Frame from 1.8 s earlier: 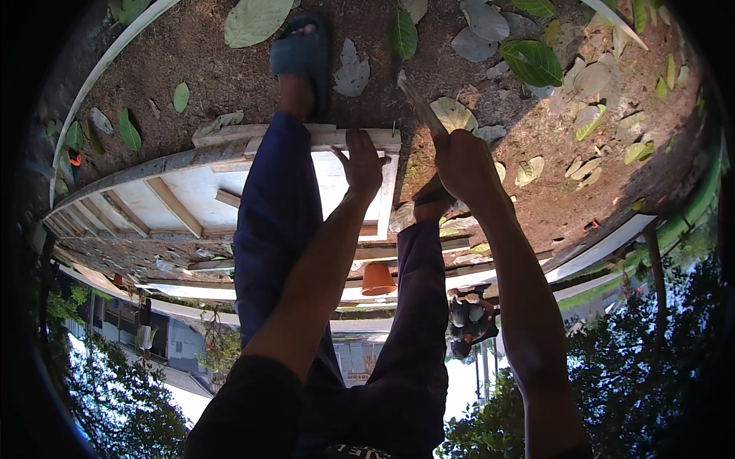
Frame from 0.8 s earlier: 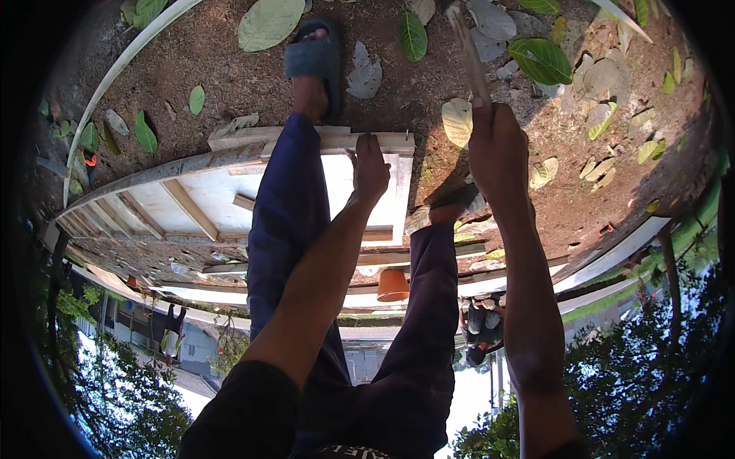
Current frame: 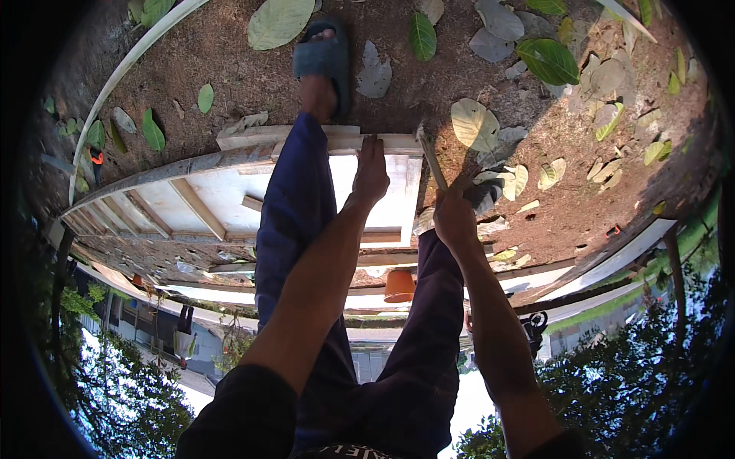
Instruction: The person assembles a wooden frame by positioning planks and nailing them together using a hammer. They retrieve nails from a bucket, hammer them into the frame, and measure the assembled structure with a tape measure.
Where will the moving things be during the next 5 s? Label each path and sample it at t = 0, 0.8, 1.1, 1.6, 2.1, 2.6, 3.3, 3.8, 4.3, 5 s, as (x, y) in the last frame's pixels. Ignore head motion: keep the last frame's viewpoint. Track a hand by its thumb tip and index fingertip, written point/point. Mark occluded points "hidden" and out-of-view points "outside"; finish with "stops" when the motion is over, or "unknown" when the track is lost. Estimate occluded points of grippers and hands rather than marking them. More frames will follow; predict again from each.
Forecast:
wooden-handled hatchet used as a hammer: (432, 161) (599, 37) (422, 166) (468, 117) (464, 127) (337, 191) (380, 128) (397, 173) (355, 178) (132, 177)
left hand: (374, 167)/(380, 143) (367, 174)/(367, 144) (366, 163)/(365, 139) (281, 77)/(282, 58) (207, 94)/(207, 73) (233, 75)/(233, 53) (180, 200)/(188, 159) (188, 116)/(201, 79) (217, 116)/(229, 90) (297, 132)/(330, 148)
right hand: (450, 169)/(461, 173) (588, 60)/(571, 78) (431, 190)/(445, 190) (454, 170)/(464, 180) (441, 182)/(449, 187) (297, 214)/(303, 223) (336, 143)/(335, 154) (363, 157)/(344, 159) (291, 137)/(273, 136) (88, 129)/(86, 119)

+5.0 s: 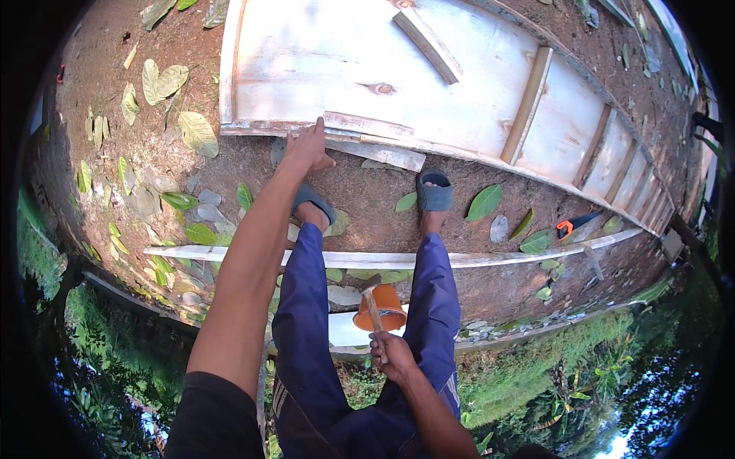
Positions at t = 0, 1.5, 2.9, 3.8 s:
wooden-handled hatchet used as a hammer: (373, 312) (441, 158) stops
left hand: (331, 161)/(317, 116) (463, 333)/(465, 330) (376, 296)/(374, 296) (382, 288)/(384, 288)
right hand: (376, 333)/(370, 335) (489, 289)/(487, 279) (460, 334)/(463, 327) (459, 332)/(462, 325)

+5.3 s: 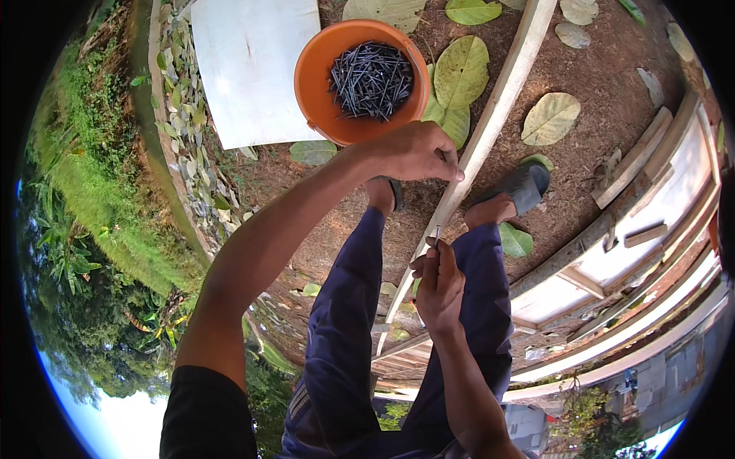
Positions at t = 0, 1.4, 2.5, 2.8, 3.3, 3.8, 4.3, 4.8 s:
wooden-handled hatchet used as a hammer: (610, 235) (610, 235) (610, 235) (610, 235) (610, 235) (610, 235) (610, 235) (591, 243)
handful of nails: (438, 234) (362, 72) (447, 228) (508, 240) (605, 296) (616, 318) (555, 292) (594, 283)
left hand: (447, 166)/(436, 161) (364, 59)/(365, 58) (457, 233)/(466, 209) (509, 250)/(513, 235) (614, 295)/(613, 275) (623, 318)/(620, 301) (563, 287)/(558, 277) (591, 291)/(580, 291)
right hand: (427, 253)/(427, 244) (417, 253)/(413, 249) (447, 247)/(450, 231) (496, 265)/(504, 257) (571, 300)/(566, 292) (579, 309)/(576, 300) (596, 235)/(579, 226) (576, 224)/(562, 218)

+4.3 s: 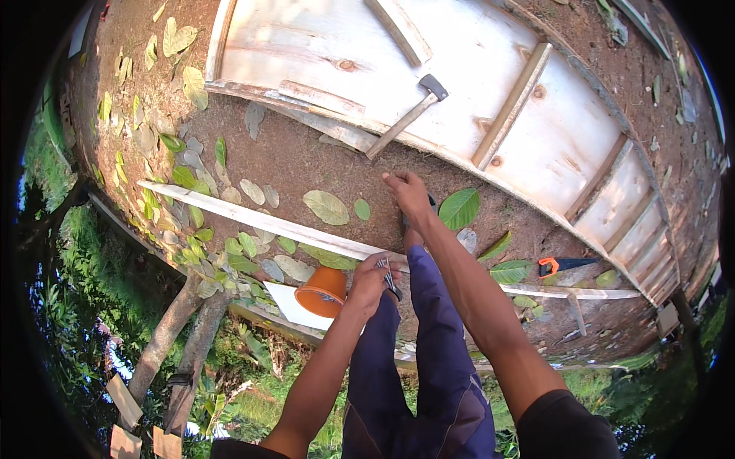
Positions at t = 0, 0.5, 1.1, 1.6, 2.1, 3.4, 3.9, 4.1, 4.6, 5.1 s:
wooden-handled hatchet used as a hammer: (408, 118) (442, 114) hidden hidden hidden (309, 11) stops
short wooden block: (400, 30) (400, 30) (400, 30) (400, 30) (400, 30) (403, 28) outside outside outside outside
handful of nails: (388, 277) (343, 279) hidden hidden hidden hidden outside outside (419, 18) (396, 22)
left hand: (389, 266)/(394, 257) (354, 276)/(356, 284) (366, 275)/(383, 301) (623, 55)/(653, 109) unknown
right hand: (386, 173)/(396, 176) (422, 142)/(427, 150) outside/(620, 9) unknown

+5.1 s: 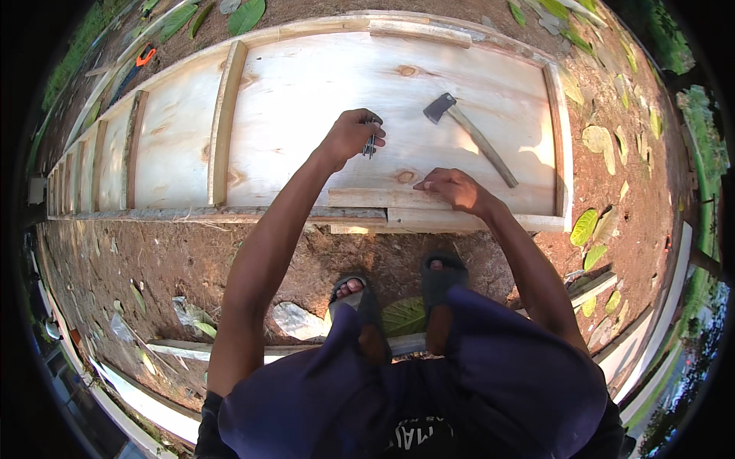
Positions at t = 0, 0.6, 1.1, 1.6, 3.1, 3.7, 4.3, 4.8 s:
wooden-handled hatchet used as a hammer: (473, 133) (473, 133) (473, 133) (473, 133) (465, 128) (467, 112) (452, 118) (450, 85)
single long nail: hidden hidden hidden (430, 179) (434, 173) (430, 163) stops
left hand: (377, 125)/(381, 125) (382, 119)/(387, 119) (384, 126)/(389, 121) (427, 166)/(428, 161) (432, 179)/(429, 190) stops
right hand: (428, 188)/(417, 186) (445, 202)/(419, 188) (436, 176)/(421, 183) (447, 173)/(439, 172) (475, 155)/(484, 143) (501, 138)/(498, 146) (489, 121)/(513, 136) (485, 106)/(512, 124)

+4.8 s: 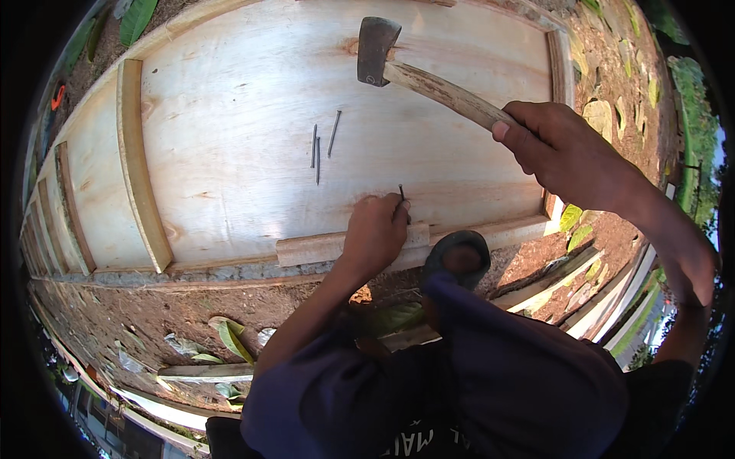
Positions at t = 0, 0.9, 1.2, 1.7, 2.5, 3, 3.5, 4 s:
wooden-handled hatchet used as a hammer: (436, 90) (457, 178) (440, 156) (439, 180) (466, 36) (456, 196) (441, 128) (497, 28)
short wooden block: (348, 246) (355, 227) (351, 242) (353, 242) (352, 244) (358, 241) (353, 243) (352, 243)
single long nail: (402, 196) (403, 212) stops
left hand: (406, 204)/(401, 212) (392, 227)/(378, 216) (384, 269)/(371, 225) (346, 262)/(350, 226) (347, 249)/(349, 226) (344, 246)/(348, 224) stops
right hand: (493, 139)/(527, 160) (501, 200)/(526, 219) (495, 181)/(525, 204) (496, 187)/(532, 200) (498, 101)/(523, 127) (505, 180)/(527, 197) (505, 144)/(533, 169) (509, 52)/(530, 93)

